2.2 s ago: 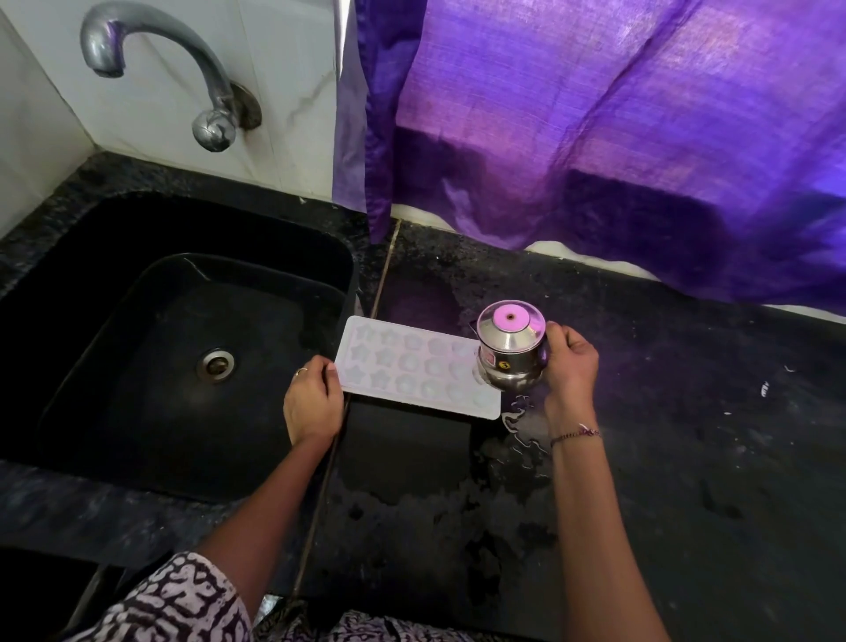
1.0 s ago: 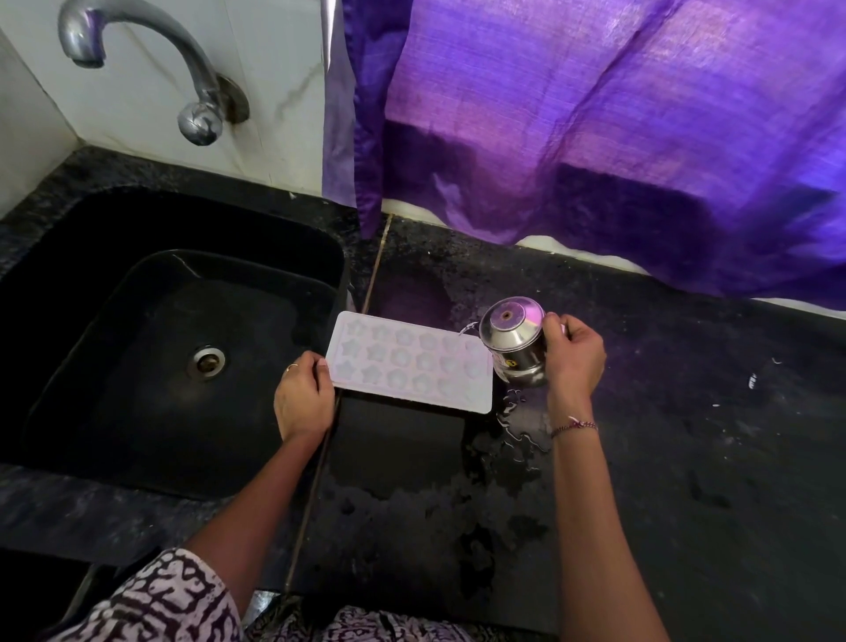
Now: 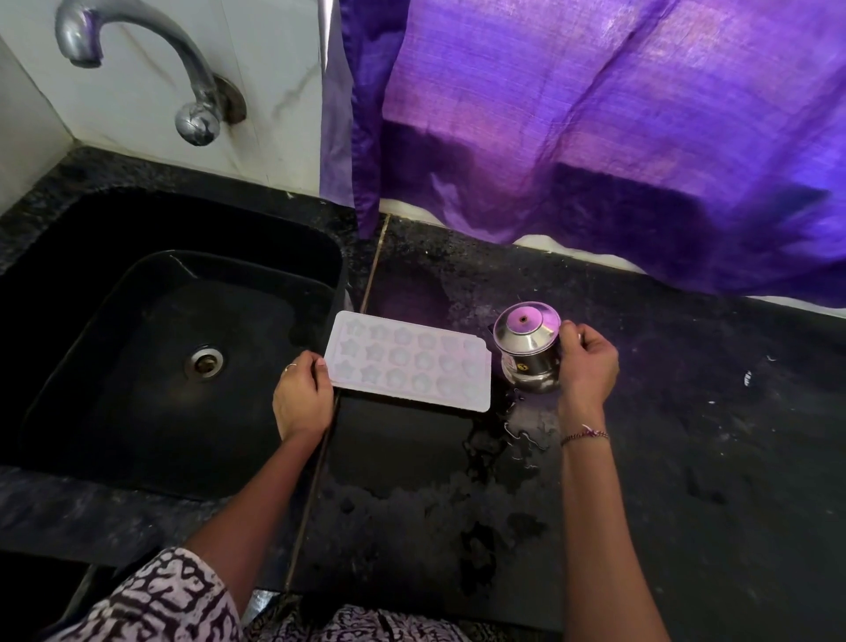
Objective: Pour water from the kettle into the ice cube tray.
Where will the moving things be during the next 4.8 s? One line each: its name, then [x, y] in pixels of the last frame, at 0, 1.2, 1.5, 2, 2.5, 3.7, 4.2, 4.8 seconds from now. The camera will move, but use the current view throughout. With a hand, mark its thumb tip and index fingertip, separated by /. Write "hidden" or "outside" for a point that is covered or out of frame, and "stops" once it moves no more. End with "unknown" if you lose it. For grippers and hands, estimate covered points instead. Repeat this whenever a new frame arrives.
small steel kettle with lid: [529, 345] [537, 350] [540, 355] [530, 367] [531, 369] [509, 364] [503, 360] [487, 357]
right hand: [564, 326]/[563, 349] [573, 332]/[572, 355] [575, 336]/[573, 358] [564, 342]/[568, 370] [563, 343]/[561, 368] [543, 338]/[546, 369] [536, 337]/[540, 365] [518, 328]/[527, 363]

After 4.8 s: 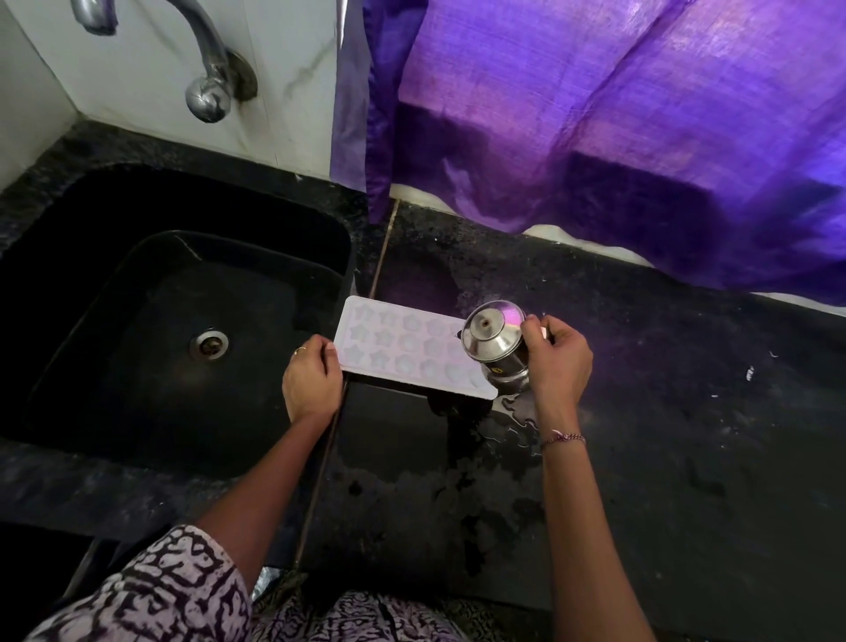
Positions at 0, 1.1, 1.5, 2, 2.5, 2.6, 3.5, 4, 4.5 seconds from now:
small steel kettle with lid: [500, 344] [476, 335] [478, 333] [468, 327] [447, 324] [448, 324] [444, 315] [416, 310] [414, 313]
right hand: [532, 317]/[540, 351] [506, 305]/[513, 338] [508, 303]/[513, 335] [500, 298]/[513, 330] [475, 291]/[488, 324] [475, 291]/[486, 323] [473, 284]/[487, 315] [442, 275]/[460, 308] [439, 276]/[450, 308]

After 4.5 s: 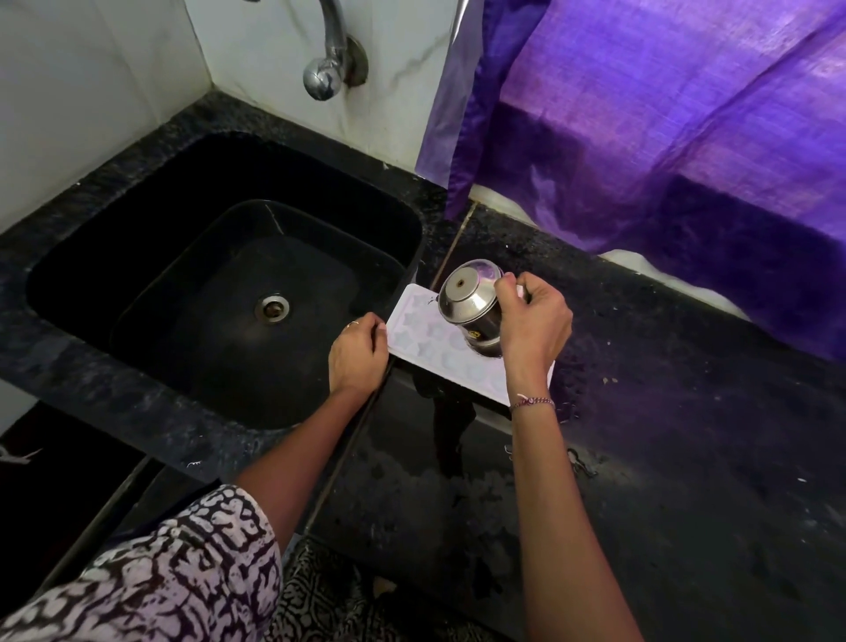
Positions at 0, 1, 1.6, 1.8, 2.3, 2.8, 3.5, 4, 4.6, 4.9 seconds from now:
small steel kettle with lid: [475, 306] [475, 332] [471, 332] [466, 331] [479, 338] [491, 349] [518, 353] [522, 352] [547, 364] [566, 374]
right hand: [508, 273]/[513, 307] [510, 302]/[514, 339] [506, 301]/[509, 340] [500, 300]/[503, 338] [517, 311]/[527, 351] [529, 322]/[536, 364] [559, 327]/[567, 373] [561, 324]/[572, 369] [591, 339]/[599, 380] [612, 348]/[611, 390]

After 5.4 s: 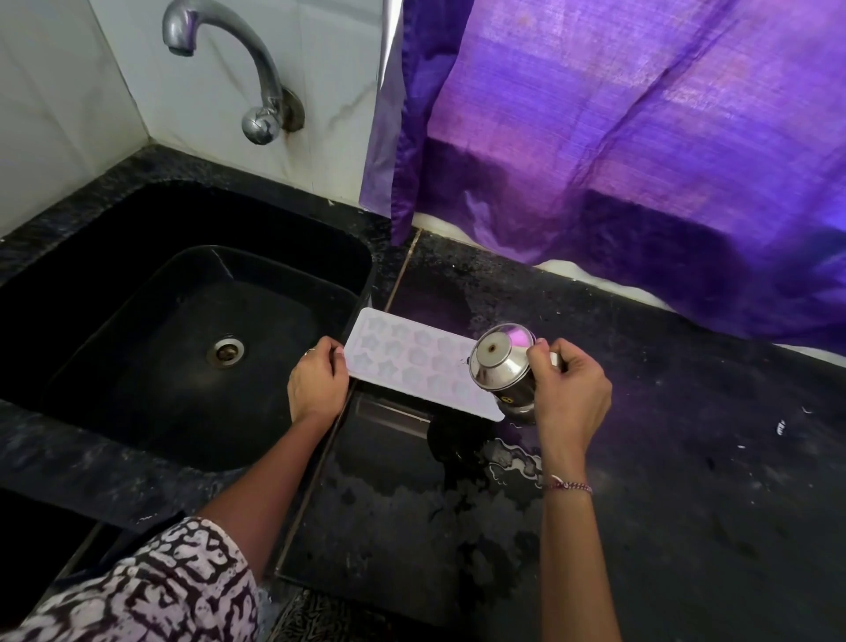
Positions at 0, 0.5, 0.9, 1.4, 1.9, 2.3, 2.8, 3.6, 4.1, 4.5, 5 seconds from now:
small steel kettle with lid: [506, 371] [513, 366] [534, 375] [531, 381] [553, 389] [564, 395] [556, 398] [558, 395] [553, 351] [496, 301] [449, 283]
right hand: [541, 339]/[552, 379] [549, 336]/[552, 372] [570, 344]/[576, 382] [566, 350]/[571, 389] [593, 364]/[596, 399] [603, 369]/[604, 403] [589, 369]/[588, 400] [594, 365]/[594, 401] [587, 345]/[589, 362] [526, 296]/[527, 304] [477, 274]/[479, 288]

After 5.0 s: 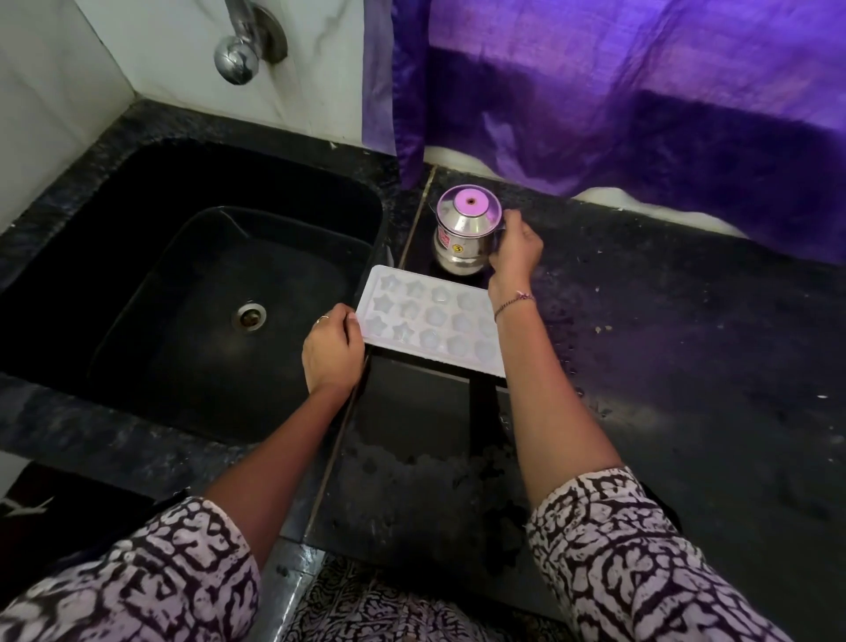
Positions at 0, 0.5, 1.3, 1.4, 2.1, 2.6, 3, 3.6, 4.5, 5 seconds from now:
white ice cube tray: [444, 323] [444, 323] [445, 323] [444, 322] [444, 320] [444, 320] [444, 320] [444, 320] [401, 306] [282, 320]
left hand: [345, 317]/[349, 324] [346, 316]/[349, 322] [346, 315]/[349, 322] [346, 315]/[349, 322] [346, 316]/[350, 321] [347, 314]/[352, 307] [344, 322]/[358, 290] [350, 320]/[364, 291] [313, 296]/[314, 286] [180, 344]/[176, 331]
right hand: [499, 216]/[502, 234] [497, 225]/[492, 246] [510, 223]/[508, 235] [516, 230]/[518, 240] [515, 316]/[531, 299] [526, 332]/[544, 312] [526, 332]/[542, 316] [526, 333]/[539, 317] [485, 321]/[494, 306] [376, 304]/[381, 285]

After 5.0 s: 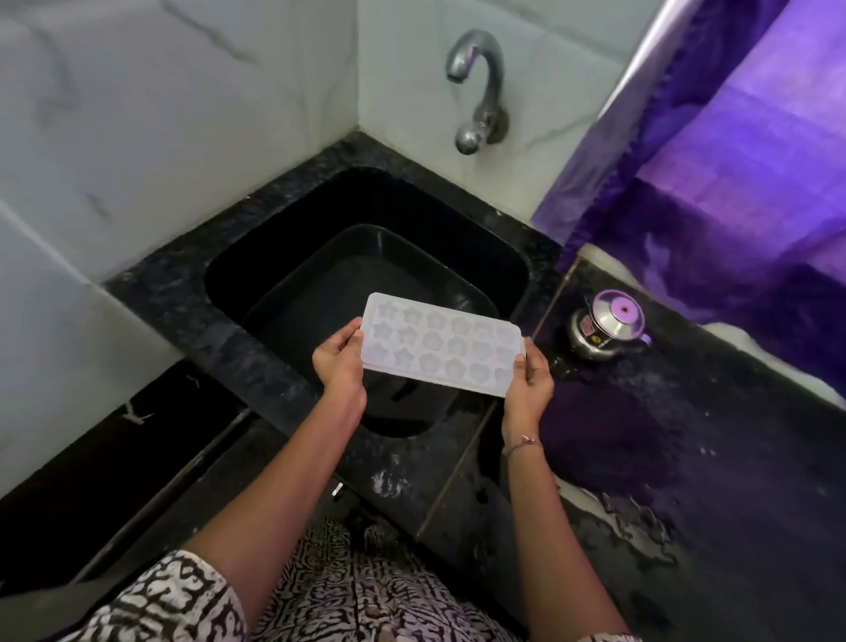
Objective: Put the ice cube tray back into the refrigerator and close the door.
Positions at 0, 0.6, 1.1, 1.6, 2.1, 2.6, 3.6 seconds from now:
white ice cube tray: [440, 344] [339, 401] [296, 547] outside outside outside hidden
left hand: [363, 335]/[361, 324] [241, 445]/[231, 434] outside outside outside outside unknown
right hand: [518, 357]/[522, 343] [425, 369]/[421, 349] [389, 465]/[379, 441] [376, 571]/[363, 544] outside outside unknown

